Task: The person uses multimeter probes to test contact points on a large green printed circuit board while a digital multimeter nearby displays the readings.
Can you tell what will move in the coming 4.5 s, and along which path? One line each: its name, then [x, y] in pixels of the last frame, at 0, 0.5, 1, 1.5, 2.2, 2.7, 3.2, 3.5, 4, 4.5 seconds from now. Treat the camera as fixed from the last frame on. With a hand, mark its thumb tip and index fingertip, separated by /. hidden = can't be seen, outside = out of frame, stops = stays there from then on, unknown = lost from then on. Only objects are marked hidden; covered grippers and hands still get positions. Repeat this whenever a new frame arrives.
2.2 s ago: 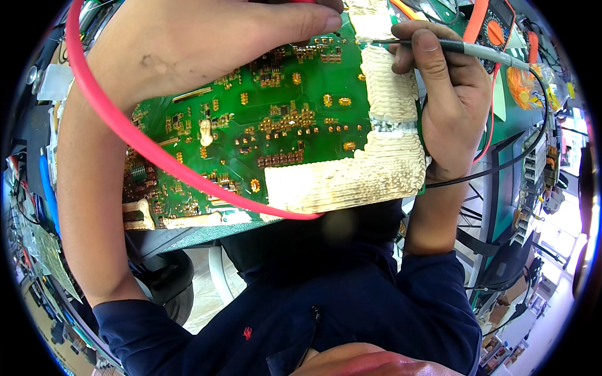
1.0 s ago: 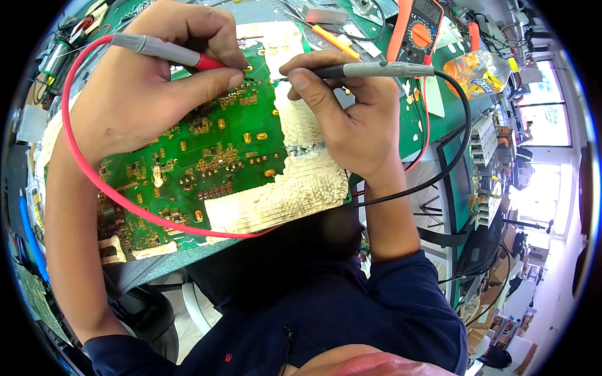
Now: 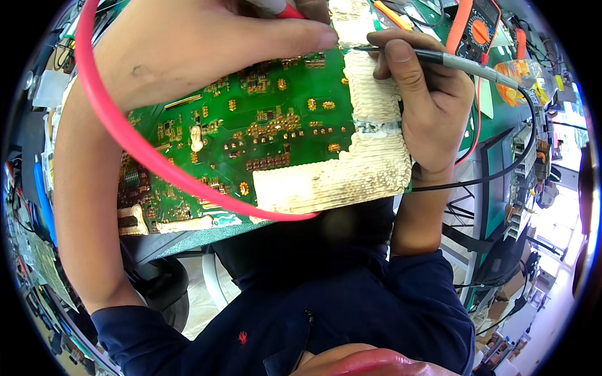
red multimeter probe with grey grip: [280, 8] outside hidden hidden [265, 8] [245, 16] [248, 18] [261, 17] [273, 8] [272, 2]
black multimeter probe with grey grip: [442, 59] [463, 63] [458, 62] [460, 63] [458, 59] [451, 59] [450, 61] [452, 62] [452, 63] [450, 56]
right hand: [392, 42]/[374, 34] [432, 41]/[404, 37] [429, 34]/[397, 34] [422, 41]/[398, 38] [425, 40]/[398, 38] [394, 40]/[385, 40] [388, 43]/[385, 41] [390, 44]/[387, 40] [391, 42]/[388, 41] [394, 37]/[388, 37]

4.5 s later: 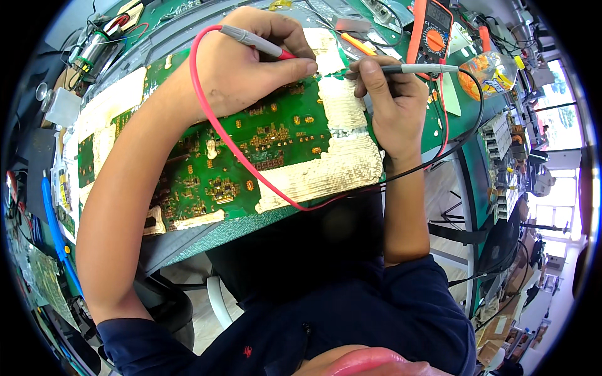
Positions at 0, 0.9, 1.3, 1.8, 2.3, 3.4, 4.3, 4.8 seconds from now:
red multimeter probe with grey grip: [265, 46] [263, 44] [237, 31] [242, 13] [228, 15] hidden [197, 42] [216, 41]
black multimeter probe with grey grip: [403, 69] [399, 62] [399, 69] [383, 73] outside [333, 31] [338, 31] [344, 20]
large green printed circuit board: [226, 124] [226, 124] [226, 124] [226, 124] [226, 124] [212, 143] [214, 145] [210, 140]
left hand: [308, 72]/[299, 67] [311, 72]/[295, 72] [294, 38]/[284, 41] [271, 4]/outside outside outside [215, 54]/[213, 30] [232, 35]/[236, 25]
right hand: [357, 63]/[354, 63] [352, 59]/[347, 64] [362, 58]/[350, 57] [361, 50]/[362, 38] outside [298, 29]/[294, 20] [300, 36]/[293, 15] [303, 10]/[289, 3]

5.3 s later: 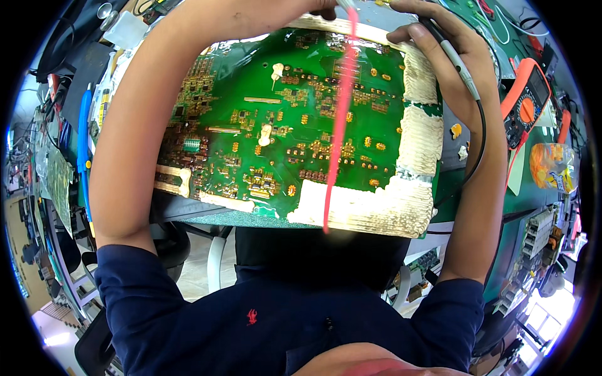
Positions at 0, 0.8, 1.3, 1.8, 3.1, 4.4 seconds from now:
red multimeter probe with grey grip: [345, 4] hidden hidden hidden [262, 10] [203, 153]
black multimeter probe with grey grip: [451, 53] [450, 41] [458, 45] [438, 55] [463, 43] [433, 192]
large green printed circuit board: [267, 115] [270, 107] [270, 107] [270, 107] [270, 107] [263, 85]
left hand: outside outside outside outside [299, 9]/[287, 5] [223, 165]/[220, 143]
right hand: [416, 26]/[395, 3] [413, 15]/outside [422, 17]/[417, 3] [397, 32]/[391, 28] [432, 7]/[417, 11] [397, 188]/[418, 165]

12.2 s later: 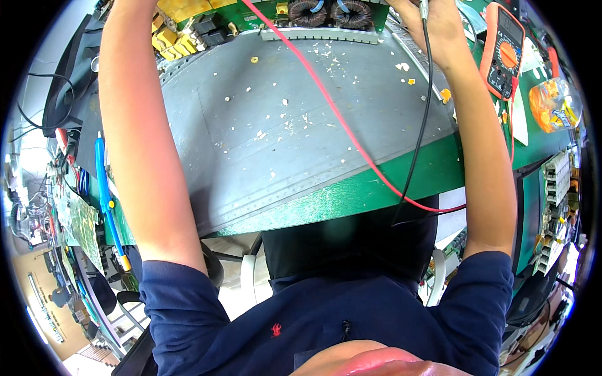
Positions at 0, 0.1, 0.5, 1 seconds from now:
black multimeter probe with grey grip: [424, 8] [427, 8] [436, 8] [469, 15]

